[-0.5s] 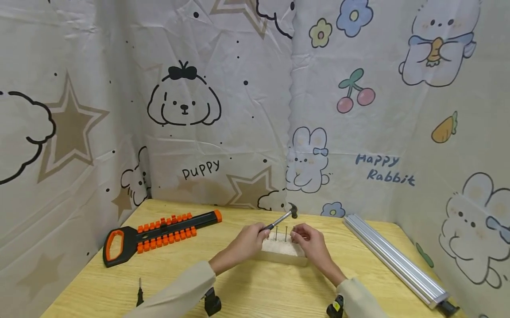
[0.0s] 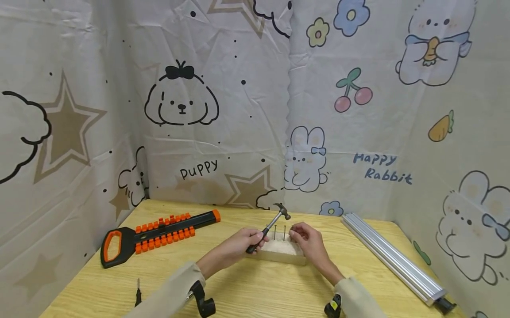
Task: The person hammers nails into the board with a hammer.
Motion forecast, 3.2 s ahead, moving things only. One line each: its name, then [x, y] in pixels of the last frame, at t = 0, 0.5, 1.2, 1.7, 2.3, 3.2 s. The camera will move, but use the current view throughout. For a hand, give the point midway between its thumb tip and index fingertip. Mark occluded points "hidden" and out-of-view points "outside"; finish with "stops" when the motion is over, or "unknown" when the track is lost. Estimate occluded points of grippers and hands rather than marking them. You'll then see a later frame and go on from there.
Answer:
small claw hammer with black handle: [268, 229] [252, 229] [224, 236] [227, 242] [226, 243] [222, 243]
left hand: [266, 235] [255, 236] [227, 247] [230, 252] [226, 251] [222, 249]

